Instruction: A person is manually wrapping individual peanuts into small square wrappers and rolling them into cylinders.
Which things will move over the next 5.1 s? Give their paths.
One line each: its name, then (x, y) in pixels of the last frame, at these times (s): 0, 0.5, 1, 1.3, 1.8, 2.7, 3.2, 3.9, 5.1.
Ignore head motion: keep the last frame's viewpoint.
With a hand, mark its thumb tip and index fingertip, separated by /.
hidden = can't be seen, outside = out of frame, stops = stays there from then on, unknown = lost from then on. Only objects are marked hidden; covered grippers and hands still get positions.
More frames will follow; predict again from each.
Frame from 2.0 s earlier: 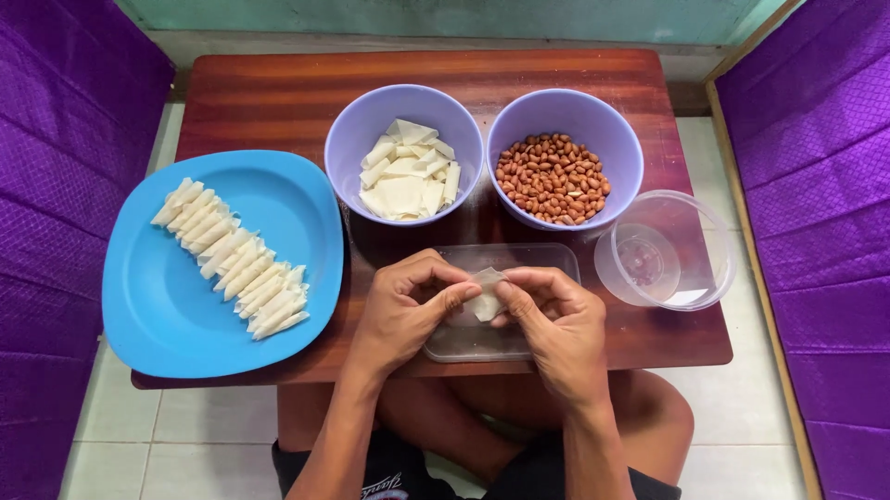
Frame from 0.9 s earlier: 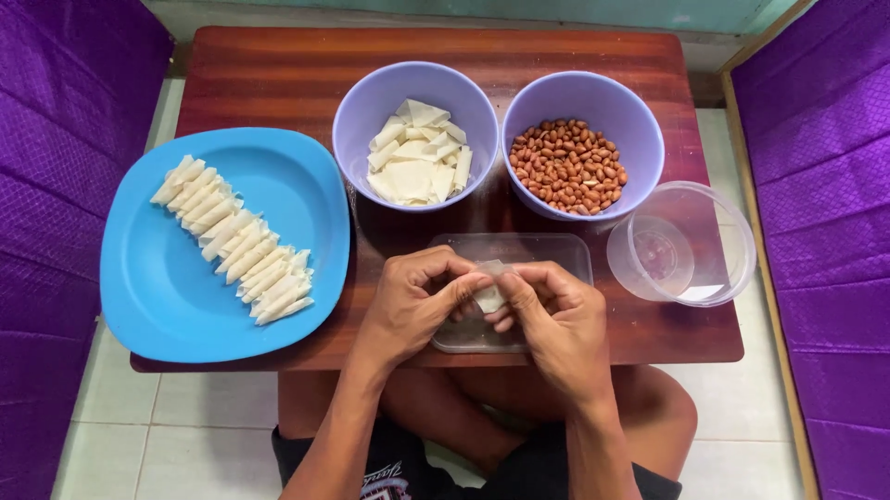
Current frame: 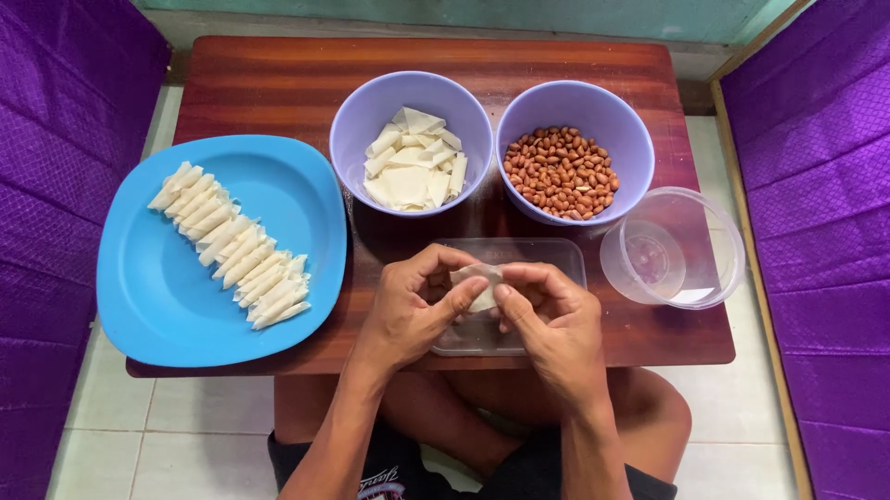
small white square wrapper: (478, 286) (481, 285) (479, 285) (480, 286) (477, 284) (488, 307) (481, 304) stops
left hand: (485, 284)/(483, 270) (474, 270)/(480, 269) (472, 271)/(478, 270) (472, 271)/(480, 270) (496, 303)/(486, 304) (499, 311)/(501, 305) (483, 315)/(495, 305) stops
right hand: (499, 291)/(500, 271) (516, 279)/(505, 261) (497, 291)/(505, 258) (500, 295)/(508, 250) (498, 308)/(512, 257) (503, 305)/(499, 275) (502, 323)/(503, 313) (498, 323)/(511, 322) (498, 323)/(511, 319)

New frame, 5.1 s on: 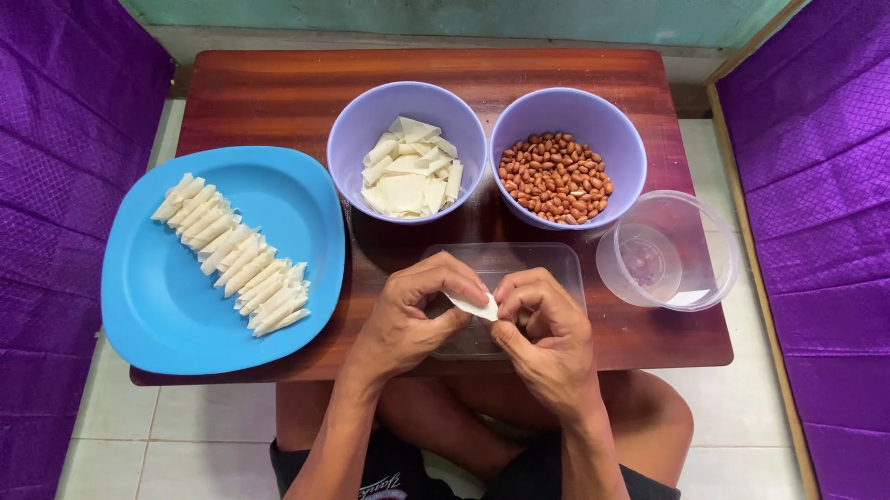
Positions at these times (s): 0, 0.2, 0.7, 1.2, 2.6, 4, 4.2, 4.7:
small white square wrapper: (474, 304) (480, 285) (482, 302) (487, 293) (480, 296) (479, 323) (486, 332) (472, 317)
left hand: (476, 321)/(483, 307) (478, 304)/(487, 298) (477, 300)/(487, 285) (476, 299)/(484, 282) (473, 297)/(483, 289) (451, 302)/(456, 284) (467, 326)/(473, 315) (457, 329)/(467, 321)
right hand: (491, 327)/(503, 323) (488, 319)/(512, 314) (491, 305)/(493, 273) (504, 291)/(504, 279) (493, 301)/(492, 274) (529, 331)/(501, 333) (507, 348)/(490, 340) (478, 349)/(467, 340)

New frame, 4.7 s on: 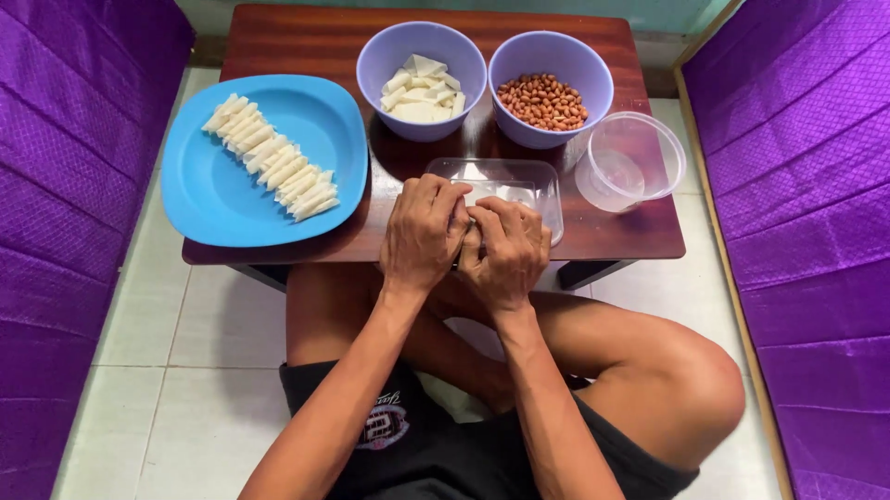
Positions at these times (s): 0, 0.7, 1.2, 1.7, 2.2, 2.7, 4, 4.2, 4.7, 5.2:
small white square wrapper: (470, 199) (480, 199) (471, 172) (495, 180) (495, 180) (495, 180) (491, 184) stops
left hand: (459, 196)/(467, 191) (456, 190)/(464, 173) (449, 180)/(457, 145) (477, 150)/(481, 128) (542, 20)/outside (504, 13)/outside (486, 190)/(486, 184) stops
right hand: (475, 220)/(465, 213) (498, 208)/(484, 196) (490, 162)/(484, 151) (532, 150)/(527, 124) (562, 96)/(576, 100) (519, 67)/(516, 68) (498, 184)/(493, 177) stops

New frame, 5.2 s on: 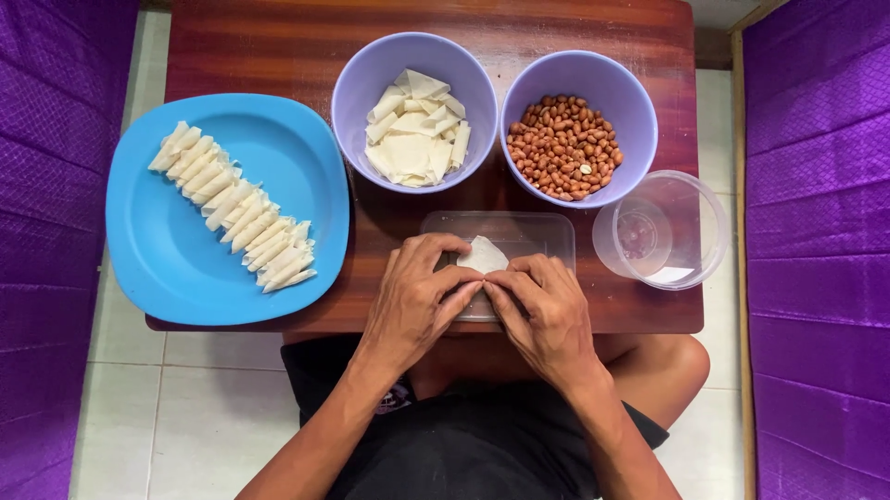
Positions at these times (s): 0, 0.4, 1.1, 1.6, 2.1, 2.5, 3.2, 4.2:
small white square wrapper: (483, 257) (483, 257) (479, 256) (479, 255) (477, 256) (478, 253) (476, 253) (499, 275)
left hand: (481, 284)/(477, 281) (478, 283)/(478, 279) (477, 281)/(473, 278) (476, 280)/(473, 277) (477, 277)/(473, 273) (477, 275)/(473, 269) (475, 268)/(472, 264) (499, 296)/(494, 289)
right hand: (489, 282)/(488, 280) (491, 284)/(485, 284) (487, 274)/(487, 274) (486, 274)/(485, 274) (487, 269)/(486, 269) (487, 265)/(486, 266) (484, 261)/(482, 263) (507, 294)/(494, 289)

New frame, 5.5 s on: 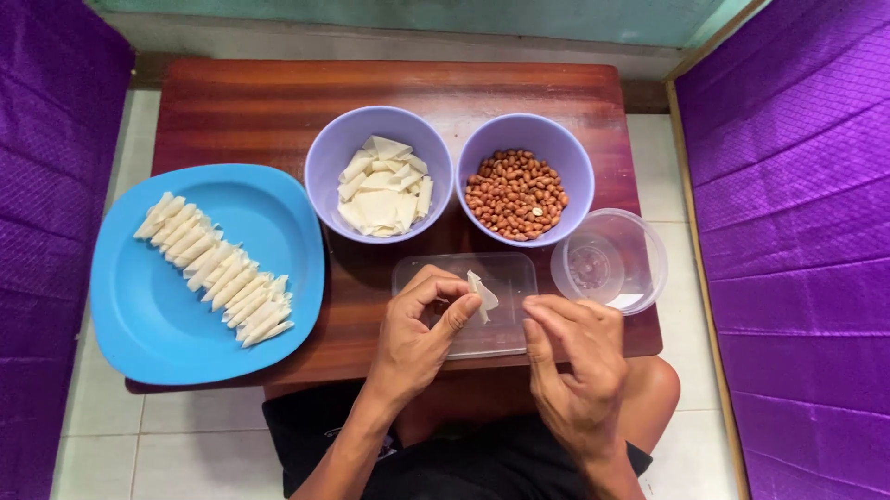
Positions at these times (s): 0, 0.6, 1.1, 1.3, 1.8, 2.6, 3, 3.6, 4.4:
small white square wrapper: (481, 296) (541, 284) (539, 291) (537, 295) (529, 313) (487, 324) (351, 348) (195, 371) (157, 319)
left hand: (480, 305)/(478, 303) (539, 298)/(534, 291) (540, 314)/(526, 285) (542, 318)/(527, 286) (555, 341)/(542, 320) (494, 340)/(499, 333) (356, 360)/(355, 347) (205, 371)/(200, 355) (153, 329)/(155, 325)
right hand: (524, 324)/(525, 307) (587, 327)/(607, 278) (553, 317)/(553, 304) (549, 318)/(547, 311) (541, 331)/(524, 317) (510, 340)/(505, 333) (393, 343)/(386, 337) (218, 368)/(207, 361) (167, 311)/(162, 311)

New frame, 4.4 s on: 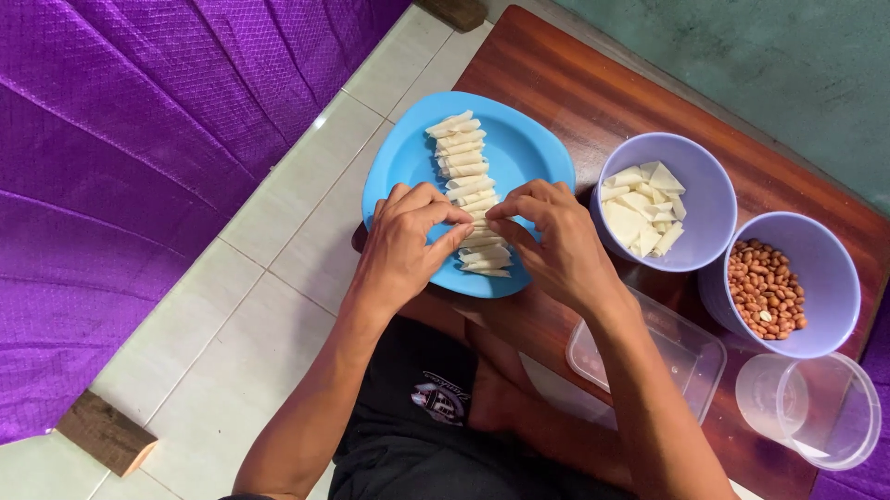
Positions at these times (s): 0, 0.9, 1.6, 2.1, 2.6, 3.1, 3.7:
small white square wrapper: hidden hidden hidden hidden hidden (740, 348) (702, 369)
left hand: (469, 226)/(467, 223) (474, 228)/(470, 216) (677, 200)/(686, 191) (681, 178)/(690, 172) (747, 227)/(789, 203) (736, 369)/(769, 309) (706, 367)/(719, 345)
right hand: (497, 221)/(491, 218) (507, 223)/(501, 221) (739, 273)/(741, 241) (741, 278)/(767, 242) (750, 294)/(763, 262) (717, 366)/(745, 334) (697, 382)/(714, 390)

